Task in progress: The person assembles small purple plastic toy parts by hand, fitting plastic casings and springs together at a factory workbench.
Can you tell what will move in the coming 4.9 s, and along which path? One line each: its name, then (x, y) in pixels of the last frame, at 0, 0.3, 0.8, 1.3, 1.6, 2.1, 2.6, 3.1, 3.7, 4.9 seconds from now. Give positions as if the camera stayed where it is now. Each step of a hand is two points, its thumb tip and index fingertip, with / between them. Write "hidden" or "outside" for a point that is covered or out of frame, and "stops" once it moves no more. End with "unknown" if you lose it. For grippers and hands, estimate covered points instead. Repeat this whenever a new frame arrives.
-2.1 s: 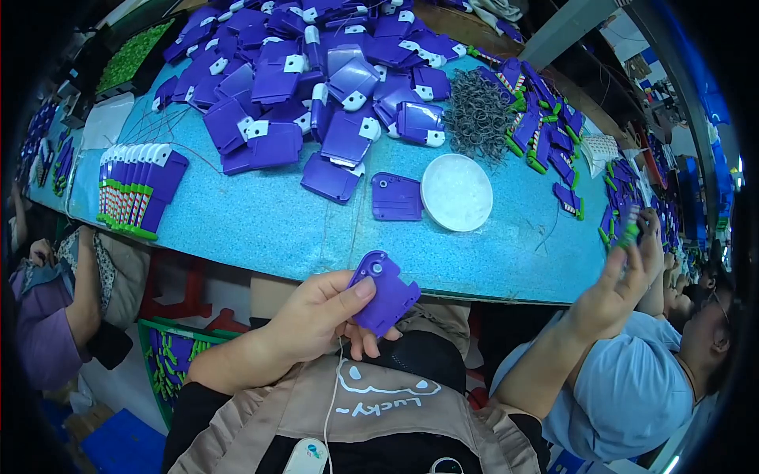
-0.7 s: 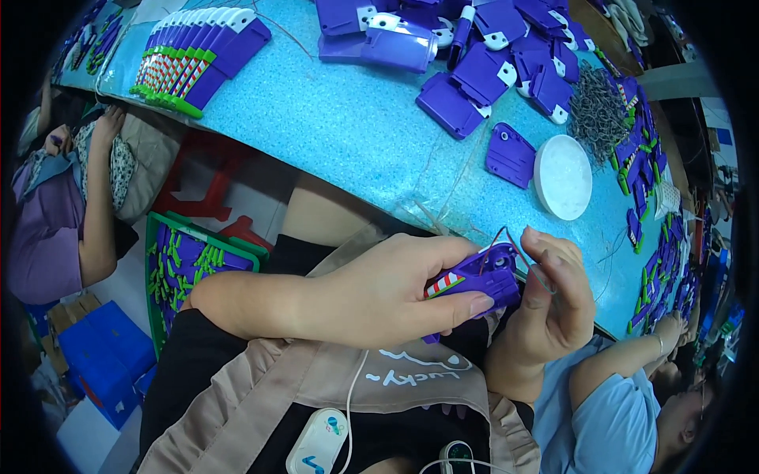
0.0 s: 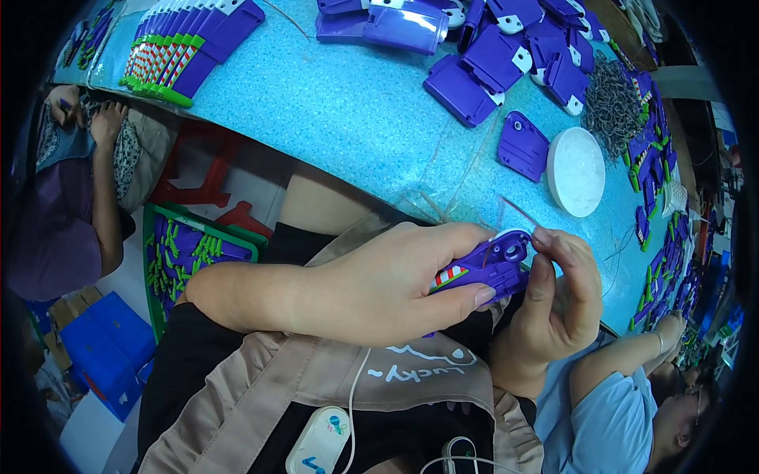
purple casing base half: (493, 264) (495, 273) (496, 272) (491, 270) (505, 314) (486, 221) (498, 223) (504, 227) (459, 227) (459, 211)
striped green-tipped wing with wire: (449, 277) (450, 286) (451, 285) (446, 288) (440, 313) (444, 259) (455, 264) (433, 266) (400, 269) (412, 273)
left hand: (487, 300)/(496, 268) (475, 307)/(493, 272) (480, 309)/(491, 284) (480, 309)/(492, 265) (472, 344)/(494, 313) (466, 273)/(486, 227) (468, 279)/(486, 234) (463, 282)/(496, 224) (448, 278)/(466, 231) (461, 243)/(469, 210)
right hand: (528, 258)/(550, 244) (526, 259)/(552, 242) (530, 266)/(558, 262) (513, 255)/(539, 253) (556, 228)/(550, 203) (490, 249)/(510, 235) (476, 254)/(493, 245) (474, 254)/(501, 251) (625, 198)/(628, 174) (608, 214)/(623, 206)

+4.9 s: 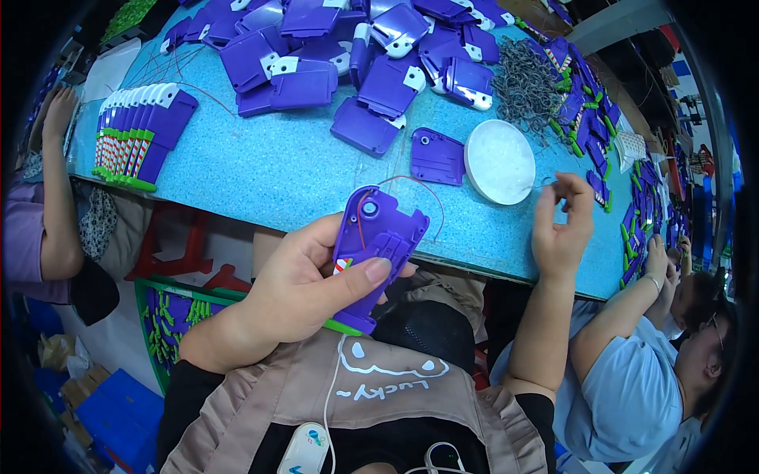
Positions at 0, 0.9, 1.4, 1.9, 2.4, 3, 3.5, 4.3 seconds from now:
purple casing base half: (379, 233) (416, 254) (420, 275) (436, 270) (420, 230) (393, 226) (396, 209) (415, 278)
purple casing cover half: (438, 156) (438, 156) (438, 156) (438, 156) (438, 156) (438, 156) (442, 247) (414, 290)
striped green-tipped wing with wire: (351, 296) (376, 289) (386, 300) (385, 299) (365, 286) (339, 267) (361, 252) hidden
small metal spring: (548, 181) (466, 233) (426, 248) (446, 255) (427, 216) (408, 200) (392, 187) hidden
left hand: (383, 261)/(393, 230) (409, 295)/(419, 261) (415, 311)/(412, 295) (410, 309)/(414, 290) (403, 278)/(406, 229) (373, 268)/(380, 240) (373, 259)/(389, 207) (398, 314)/(403, 255)
right hand: (551, 189)/(564, 175) (460, 260)/(472, 227) (434, 259)/(437, 230) (470, 251)/(466, 188) (401, 259)/(416, 245) (431, 235)/(464, 157) (454, 255)/(458, 212) (405, 316)/(430, 280)

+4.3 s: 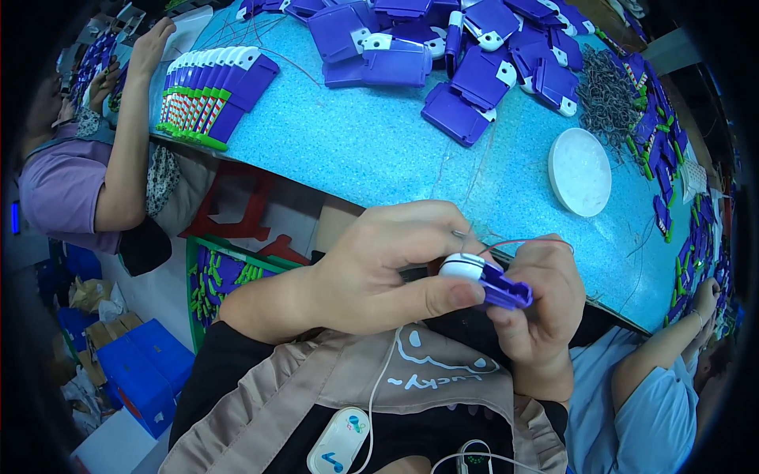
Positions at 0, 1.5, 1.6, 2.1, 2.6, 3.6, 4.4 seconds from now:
purple casing base half: (489, 273) (408, 134) (334, 64) (257, 78) stops
purple casing cover half: (486, 284) (412, 142) (336, 71) (257, 78) stops
striped green-tipped wing with wire: hidden (401, 215) (310, 144) (225, 124) stops
purple casing base half: (458, 115) (458, 115) (458, 115) (452, 135) (458, 201) (543, 204) (515, 288)
purple casing cover half: (458, 113) (458, 113) (458, 113) (452, 132) (461, 195) (489, 144) (489, 144)
striped green-tipped wing with wire: hidden hidden hidden hidden hidden (615, 248) (460, 306)
left hand: (470, 306)/(482, 247) (375, 124)/(394, 122) (317, 79)/(309, 60) (385, 137)/(370, 69) (459, 235)/(459, 169) (539, 247)/(549, 216) (491, 340)/(499, 317)
right hand: (474, 309)/(504, 277) (440, 266)/(502, 127) (427, 216)/(480, 123) (425, 201)/(462, 159) (482, 222)/(485, 192) (623, 257)/(632, 247) (563, 236)/(578, 225)

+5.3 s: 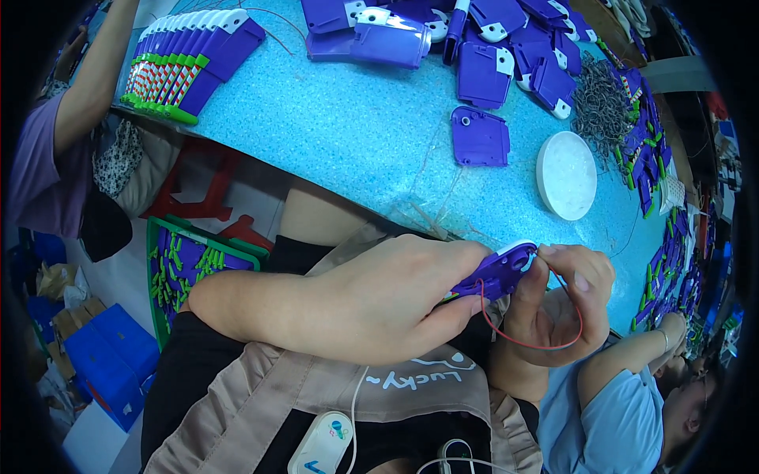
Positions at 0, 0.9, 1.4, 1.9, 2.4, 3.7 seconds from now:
purple casing base half: (500, 271) (506, 283) (500, 236) (516, 242) (505, 233) (495, 220)
striped green-tipped wing with wire: (454, 295) (444, 303) (440, 273) (455, 272) (413, 267) (413, 272)
left hand: (478, 315)/(488, 279) (472, 326)/(487, 298) (471, 290)/(478, 262) (472, 291)/(473, 265) (458, 276)/(470, 245) (448, 248)/(454, 211)
right hand: (527, 259)/(570, 275) (541, 282)/(555, 260) (501, 258)/(516, 242) (478, 264)/(513, 248) (594, 220)/(610, 186) (616, 217)/(626, 205)

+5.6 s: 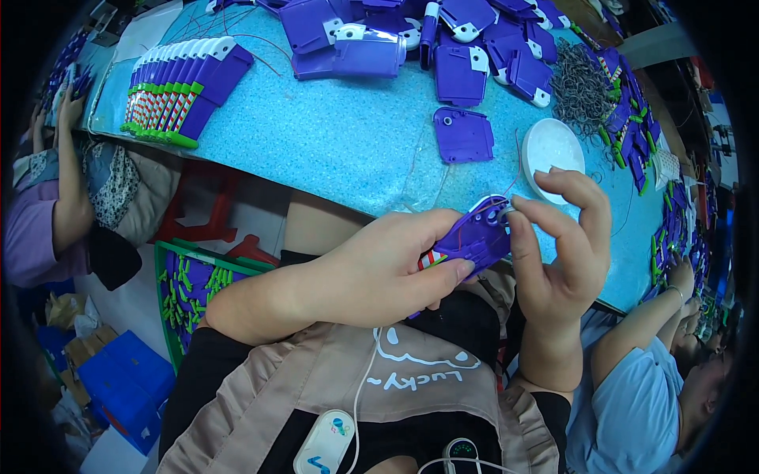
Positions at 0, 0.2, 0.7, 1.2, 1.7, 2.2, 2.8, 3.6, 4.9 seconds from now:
purple casing base half: (480, 235) (479, 234) (473, 228) (480, 222) (475, 231) (481, 255) (453, 174) (473, 225) (335, 130)
purple casing cover half: (464, 135) (464, 135) (464, 135) (464, 135) (464, 135) (464, 135) (491, 227) (476, 240) (350, 133)
striped green-tipped wing with wire: (432, 263) (432, 262) (429, 256) (429, 252) (427, 259) (416, 277) (407, 219) hidden (377, 229)
small metal spring: (504, 213) (499, 213) (496, 212) (516, 204) (499, 209) (498, 245) (455, 155) (469, 191) hidden
left hand: (465, 271)/(469, 263) (466, 273)/(468, 263) (467, 268)/(474, 254) (465, 265)/(466, 260) (463, 274)/(464, 266) (449, 295)/(457, 273) (428, 232)/(447, 178) (462, 264)/(467, 233) (338, 132)/(386, 130)
right hand: (514, 217)/(527, 200) (504, 220)/(516, 202) (510, 219)/(522, 201) (518, 213)/(530, 194) (510, 215)/(521, 199) (520, 232)/(521, 171) (503, 227)/(525, 191) (480, 262)/(501, 232) (454, 361)/(526, 102)

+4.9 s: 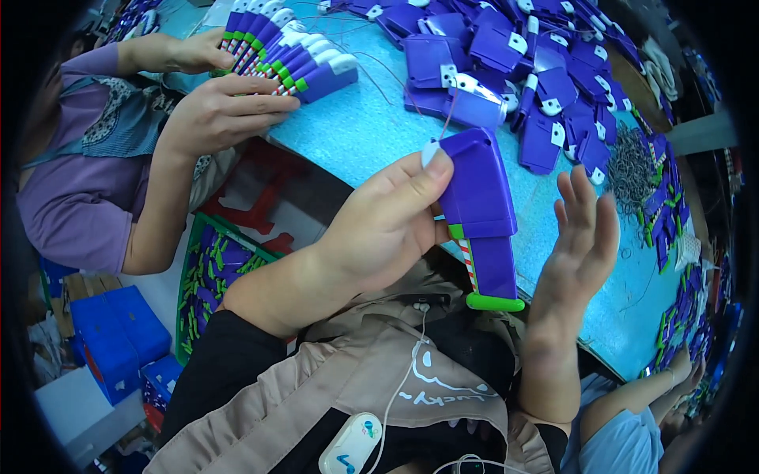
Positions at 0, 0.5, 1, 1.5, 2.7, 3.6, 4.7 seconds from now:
purple casing base half: (474, 184) (391, 163) (295, 66) stops
purple casing cover half: (477, 186) (392, 163) (295, 66) stops
striped green-tipped wing with wire: (490, 268) (372, 235) (263, 100) stops
purple casing base half: hidden hidden (446, 249) (493, 271) (527, 383) (536, 320) (534, 319)
purple casing cover half: hidden hidden (455, 247) (529, 248) (541, 232) stops
striped green-tipped wing with wire: hidden hidden hidden hidden (453, 403) (491, 334) (496, 337)
closed purple and white casing: hidden (440, 59) (496, 178) stops
left hand: (457, 179)/(490, 187) (385, 141)/(398, 150) (381, 162)/(391, 127) (498, 288)/(499, 220) (520, 384)/(518, 393) (516, 352)/(525, 330) (512, 349)/(521, 327)
right hand: (509, 379)/(597, 193) (424, 92)/(433, 51) (457, 277)/(471, 223) (549, 259)/(551, 239) (511, 345)/(520, 315) (563, 313)/(591, 311) (554, 311)/(583, 312)

